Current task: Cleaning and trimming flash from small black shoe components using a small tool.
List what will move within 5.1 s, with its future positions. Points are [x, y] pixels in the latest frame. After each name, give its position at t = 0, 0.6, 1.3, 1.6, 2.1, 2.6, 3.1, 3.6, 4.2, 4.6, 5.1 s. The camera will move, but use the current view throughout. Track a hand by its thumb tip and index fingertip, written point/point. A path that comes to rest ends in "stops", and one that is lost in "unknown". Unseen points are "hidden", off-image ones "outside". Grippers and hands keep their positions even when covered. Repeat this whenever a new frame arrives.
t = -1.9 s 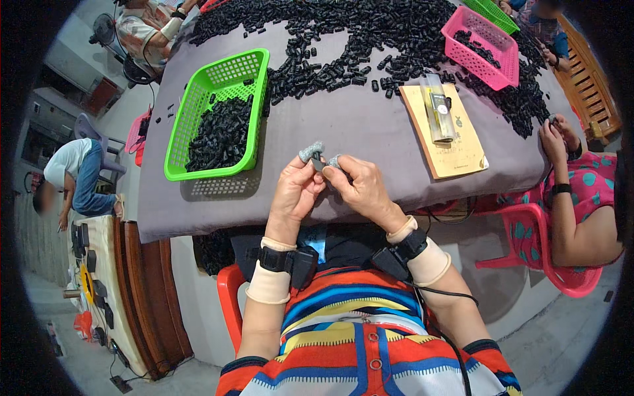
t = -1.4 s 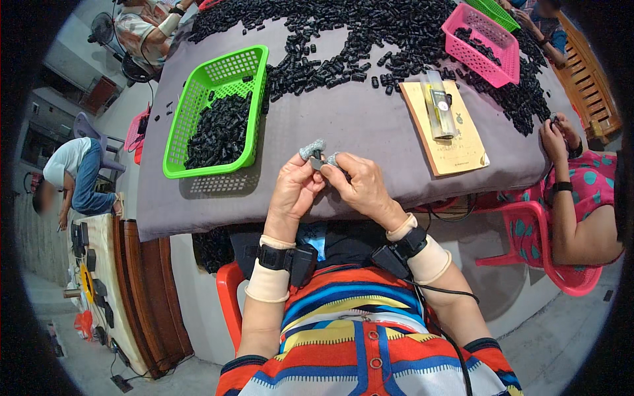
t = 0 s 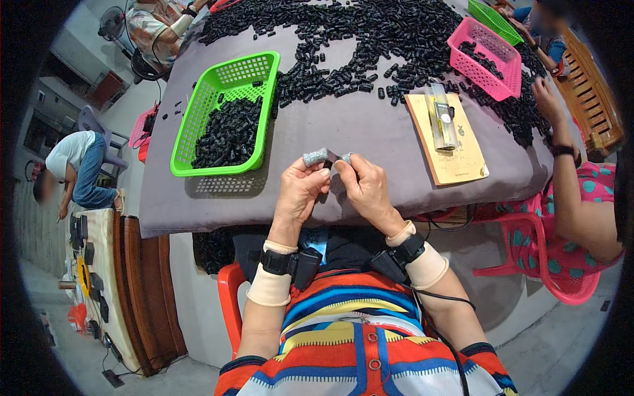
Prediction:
small knife with blue-white wrapped handle: [340, 160] [339, 162] [353, 154] [354, 156] [381, 118] [327, 98] [334, 117] [341, 131] [330, 113] [324, 109] [324, 109]
small black shoe component: [328, 164] [278, 139] hidden hidden hidden hidden hidden hidden hidden hidden hidden
heap of black shoe components: [381, 39] [381, 39] [381, 39] [381, 39] [381, 39] [381, 39] [381, 39] [396, 48] [369, 93] [357, 111] [370, 118]
left hand: [327, 170]/[325, 157] [280, 146]/[274, 131] [307, 116]/[304, 101] [325, 88]/[318, 79] [351, 143]/[356, 129] [346, 119]/[341, 105] [338, 127]/[336, 126] [344, 143]/[342, 132] [339, 125]/[337, 118] [335, 122]/[333, 110] [335, 124]/[334, 113]
right hand: [340, 164]/[351, 172] [340, 164]/[352, 172] [352, 155]/[357, 168] [354, 157]/[360, 171] [382, 121]/[375, 137] [324, 97]/[330, 110] [361, 39]/[373, 33] [377, 31]/[387, 22] [352, 72]/[362, 65] [339, 88]/[338, 78] [411, 59]/[429, 62]

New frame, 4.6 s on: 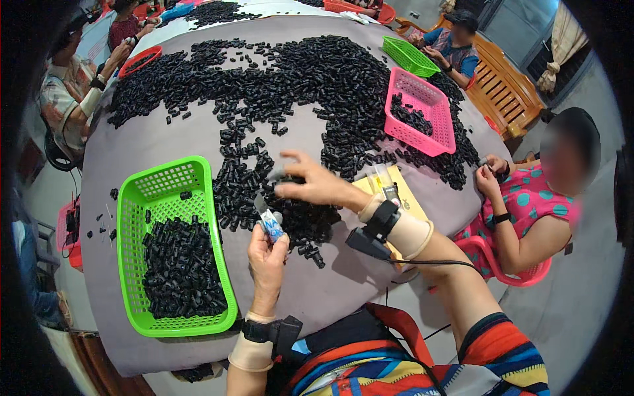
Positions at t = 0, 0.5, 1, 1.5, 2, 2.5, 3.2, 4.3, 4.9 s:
small knife with blue-white wrapped handle: [270, 222] [270, 221] [270, 223] [276, 221] [282, 223] [290, 232] stops
heap of black shoe components: [300, 210] [303, 198] [295, 202] [295, 197] [293, 190] [286, 200] [296, 207] stops
left hand: [286, 235]/[280, 220] [286, 237]/[281, 222] [286, 237]/[281, 224] [289, 234]/[284, 221] [295, 236]/[289, 228] [297, 248]/[291, 238] [297, 244]/[288, 245] [297, 244]/[290, 245] [298, 249]/[291, 234]
right hand: [281, 194]/[275, 178] [341, 130]/[357, 127] [284, 172]/[290, 164] [327, 143]/[346, 134] [299, 135]/[307, 125] [205, 140]/[210, 120] [274, 206]/[274, 199] [290, 178]/[291, 177] [284, 155]/[288, 146]

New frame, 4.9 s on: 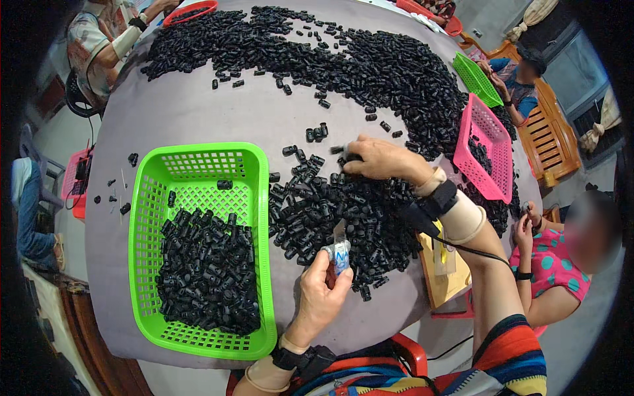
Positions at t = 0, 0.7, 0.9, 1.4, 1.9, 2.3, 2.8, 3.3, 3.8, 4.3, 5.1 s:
small knife with blue-white wrapped handle: [341, 252] [341, 249] [342, 251] [339, 246] [329, 240] [314, 276] [313, 293] [317, 292] [310, 288] [301, 284] [365, 311]
heap of black shoe components: [347, 218] [344, 218] [346, 221] [344, 224] [333, 213] [333, 229] [324, 223] [323, 229] [327, 242] [341, 240] [341, 240]
left hand: [346, 271]/[341, 253] [349, 266]/[340, 263] [350, 267]/[342, 264] [349, 264]/[343, 258] [340, 261]/[339, 247] [327, 296]/[323, 277] [325, 308]/[320, 289] [330, 307]/[323, 294] [325, 304]/[318, 287] [317, 299]/[311, 294] [357, 324]/[357, 311]
right hand: [348, 159]/[352, 149] [280, 198]/[272, 180] [303, 229]/[307, 215] [321, 184]/[318, 177] [364, 165]/[367, 160] [326, 205]/[326, 190] [389, 171]/[396, 172] [311, 146]/[317, 134] [295, 211]/[293, 197] [349, 279]/[356, 273] [358, 325]/[357, 318]

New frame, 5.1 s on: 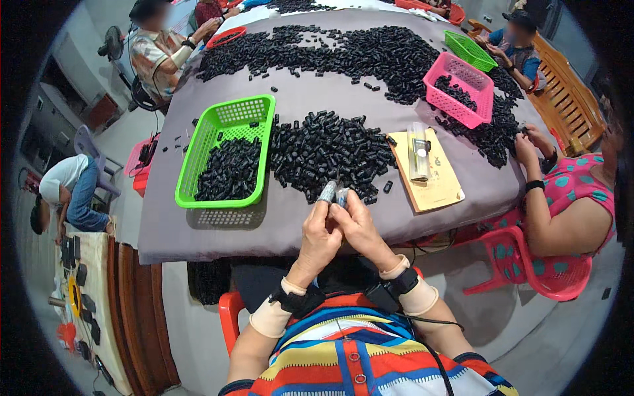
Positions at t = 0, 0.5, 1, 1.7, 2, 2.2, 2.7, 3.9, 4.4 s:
small knife with blue-white wrapped handle: [342, 197] [353, 181] [345, 182] [328, 205] [331, 204] [330, 203] [330, 203] [329, 200] [329, 205]
left hand: [339, 215]/[334, 195] [301, 195]/[301, 186] [313, 178]/[314, 170] [301, 209]/[305, 205] [301, 208]/[307, 205] [297, 208]/[306, 209] [299, 212]/[302, 197] [292, 216]/[298, 202] [301, 217]/[304, 203]
right hand: [334, 206]/[336, 205] [347, 187]/[347, 195] [343, 184]/[343, 202] [316, 212]/[322, 212] [316, 213]/[324, 211] [316, 214]/[324, 210] [318, 213]/[324, 210] [325, 207]/[328, 219] [314, 212]/[323, 213]

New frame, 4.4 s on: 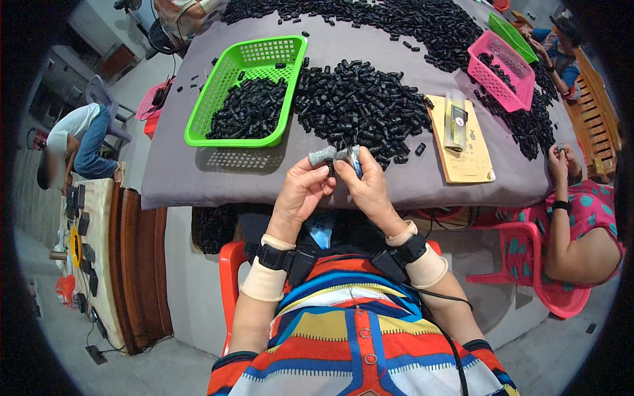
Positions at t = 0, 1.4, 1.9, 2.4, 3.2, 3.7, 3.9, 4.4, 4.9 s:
small knife with blue-white wrapped handle: [356, 158] [339, 171] [336, 172] [333, 170] stops

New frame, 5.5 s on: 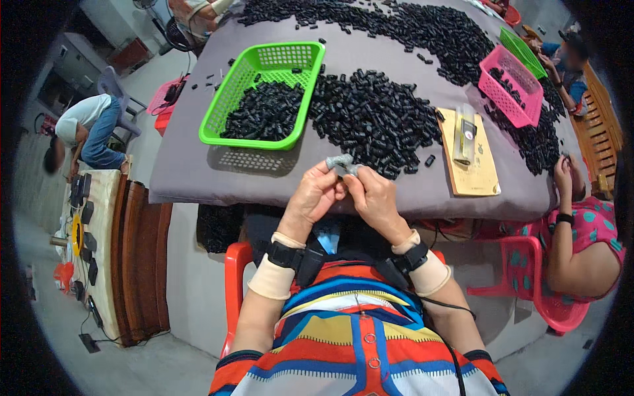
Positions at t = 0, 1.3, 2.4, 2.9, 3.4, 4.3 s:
small knife with blue-white wrapped handle: [347, 173] [363, 170] [355, 175] [345, 178] stops
small black shoe component: hidden [341, 153] [341, 167] [337, 166] stops
left hand: [337, 167]/[345, 160] [346, 155]/[338, 150] [338, 168]/[341, 160] [331, 167]/[338, 157] stops
right hand: [348, 177]/[357, 183] [364, 167]/[369, 179] [357, 171]/[363, 181] [347, 180]/[355, 183] stops

